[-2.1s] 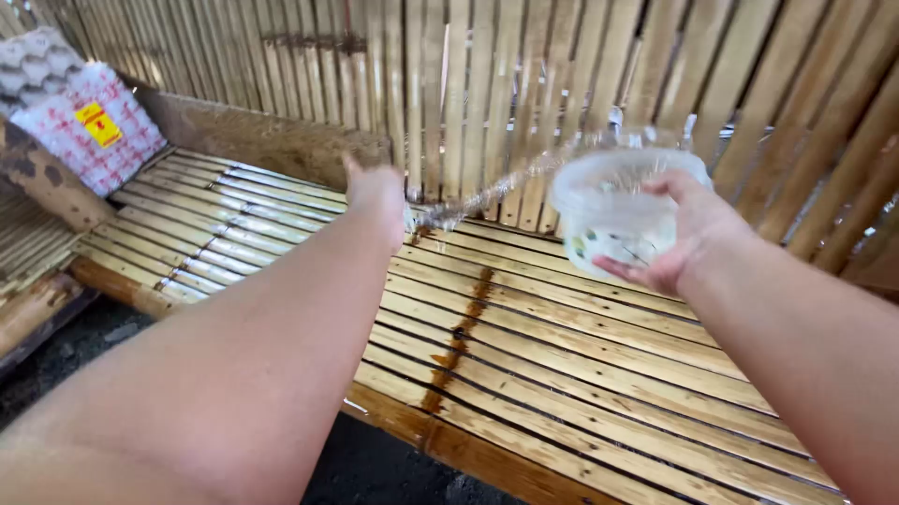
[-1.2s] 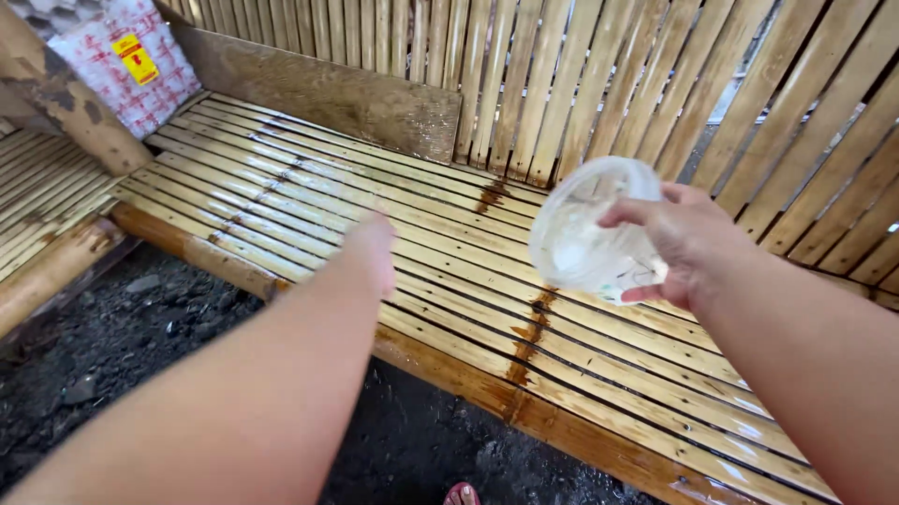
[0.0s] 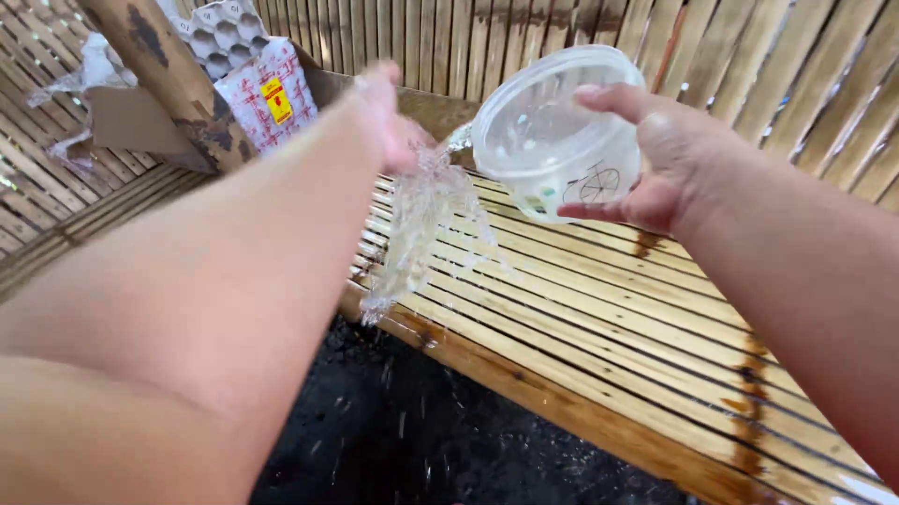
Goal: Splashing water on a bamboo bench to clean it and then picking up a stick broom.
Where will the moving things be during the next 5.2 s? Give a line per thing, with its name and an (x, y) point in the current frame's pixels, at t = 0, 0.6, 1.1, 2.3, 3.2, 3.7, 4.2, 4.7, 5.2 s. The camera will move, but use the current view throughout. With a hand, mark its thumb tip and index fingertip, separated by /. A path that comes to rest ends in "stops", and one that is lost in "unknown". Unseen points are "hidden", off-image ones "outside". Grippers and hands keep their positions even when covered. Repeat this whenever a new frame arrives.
clear round plastic container: (559, 136) (558, 148) (600, 68) hidden hidden hidden hidden hidden hidden
left hand: (401, 74)/(404, 126) (450, 213)/(438, 202) (462, 100)/(460, 81) unknown
right hand: (590, 99)/(596, 111) (542, 165)/(611, 104) (559, 135)/(615, 28) unknown

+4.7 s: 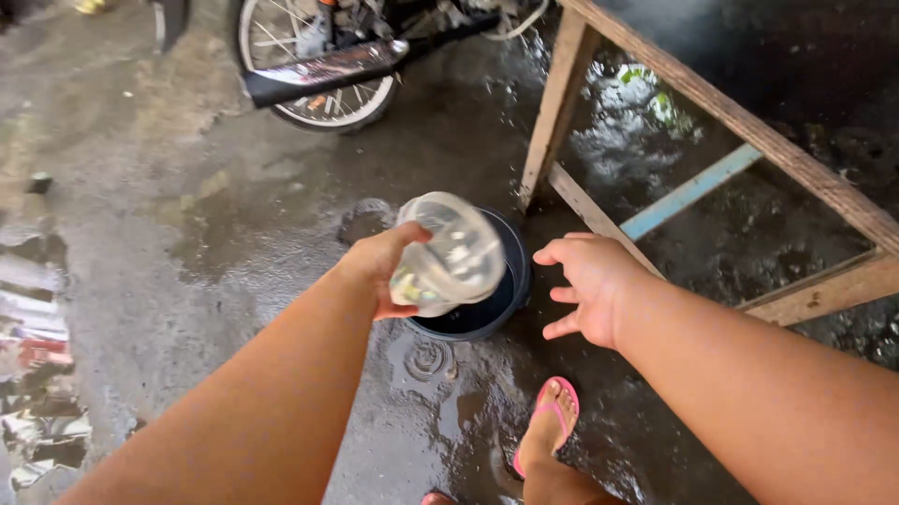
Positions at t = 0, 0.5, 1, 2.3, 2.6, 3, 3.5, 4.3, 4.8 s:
clear round plastic container: (449, 254) (447, 269) (481, 288) outside outside hidden outside outside outside
left hand: (428, 232)/(411, 239) (458, 277)/(429, 241) (471, 282)/(450, 269) outside outside unknown
right hand: (537, 248)/(557, 236) (514, 261)/(530, 239) (527, 283)/(530, 258) outside unknown

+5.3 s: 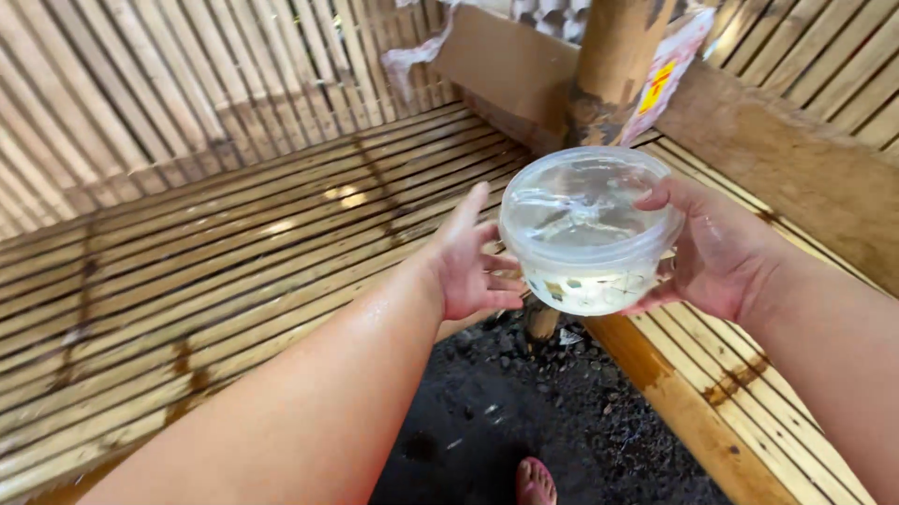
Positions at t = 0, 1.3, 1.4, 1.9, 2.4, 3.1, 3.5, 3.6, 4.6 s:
clear round plastic container: (590, 230) (552, 169) (553, 182) (437, 184) (410, 214) (219, 172) (257, 198) (286, 169) (166, 135)
left hand: (484, 197)/(513, 226) (353, 95)/(397, 137) (363, 159)/(389, 192) (267, 155)/(296, 168) (237, 312)/(258, 329) outside/(54, 274) (139, 179)/(199, 191) (122, 96)/(186, 114) (25, 165)/(98, 174)
right hand: (639, 193)/(600, 180) (586, 132)/(571, 133) (579, 145)/(576, 145) (470, 156)/(448, 147) (403, 181)/(408, 168) (203, 127)/(249, 133) (242, 146)/(284, 177) (271, 116)/(309, 150) (126, 91)/(177, 95)

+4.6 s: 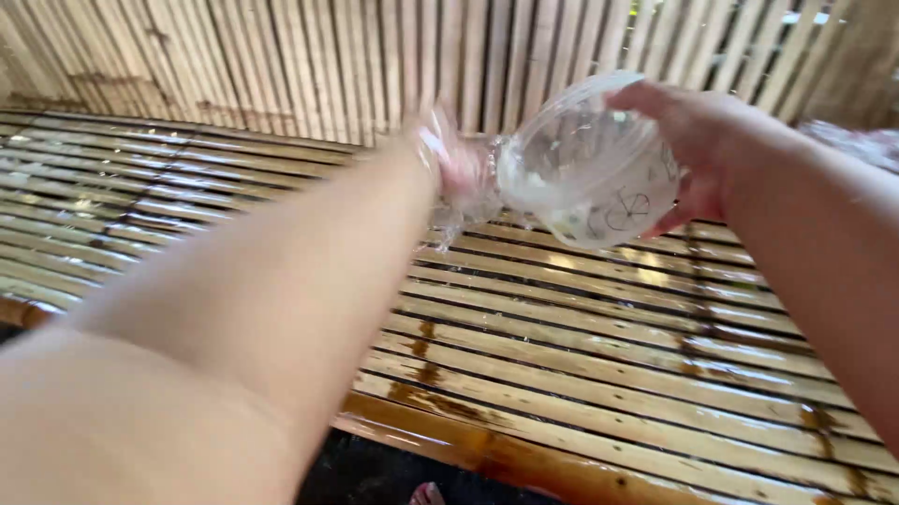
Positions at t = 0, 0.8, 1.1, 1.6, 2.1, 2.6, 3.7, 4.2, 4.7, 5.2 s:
clear round plastic container: (593, 163) (350, 177) (411, 172) (284, 168) (299, 377) hidden hidden hidden hidden hidden
left hand: (439, 121)/(474, 145) (287, 232)/(283, 240) (84, 206)/(85, 216) (227, 374)/(229, 362) outside unknown
right hand: (607, 110)/(627, 119) (332, 145)/(366, 141) (396, 132)/(434, 139) (242, 205)/(262, 126) (274, 369)/(286, 307) unknown

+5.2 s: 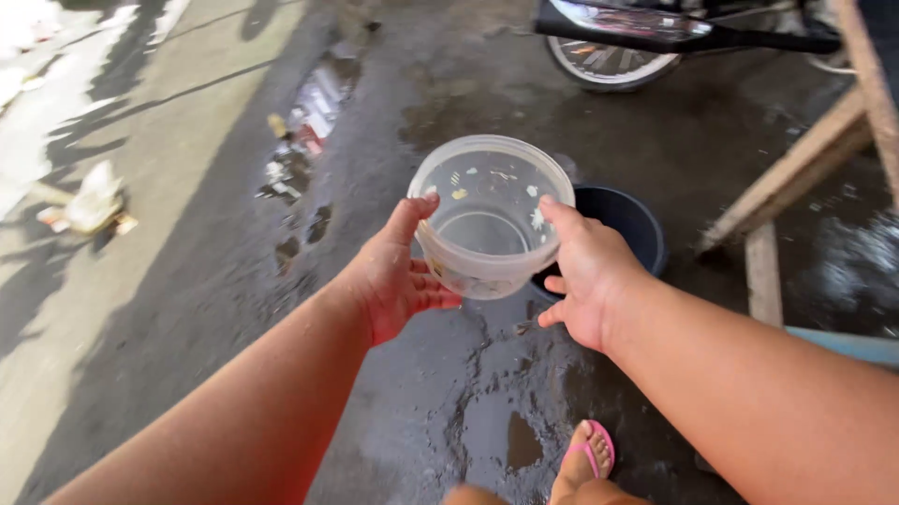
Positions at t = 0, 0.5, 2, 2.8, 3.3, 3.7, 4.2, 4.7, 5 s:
clear round plastic container: (490, 216) (545, 196) (596, 224) (554, 464) hidden hidden hidden hidden hidden
left hand: (435, 197)/(440, 232) (537, 171)/(516, 160) (567, 222)/(591, 232) (536, 399)/(573, 442) unknown
right hand: (547, 194)/(551, 212) (558, 211)/(620, 222) (595, 255)/(612, 236) (547, 456)/(579, 468) unknown

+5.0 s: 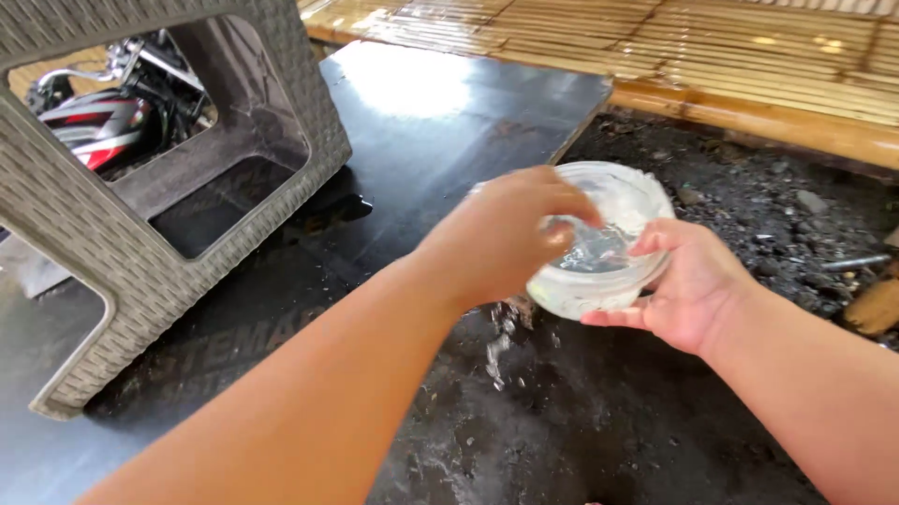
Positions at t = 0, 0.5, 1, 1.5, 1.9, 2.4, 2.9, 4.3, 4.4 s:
clear round plastic container: (597, 241) (604, 192) (753, 194) (639, 193) (364, 279) (53, 498) outside (225, 358) (405, 269)
left hand: (555, 240)/(580, 228) (376, 219)/(316, 211) (623, 200)/(612, 178) (470, 227)/(426, 200) (291, 317)/(258, 292) (47, 491)/(5, 470) outside (113, 400)/(116, 370) (282, 308)/(282, 281)
right hand: (633, 243)/(604, 235) (639, 200)/(621, 188) (803, 204)/(788, 202) (684, 203)/(657, 191) (400, 279)/(390, 260) outside/(107, 445) outside (279, 376)/(264, 311) (470, 282)/(433, 234)

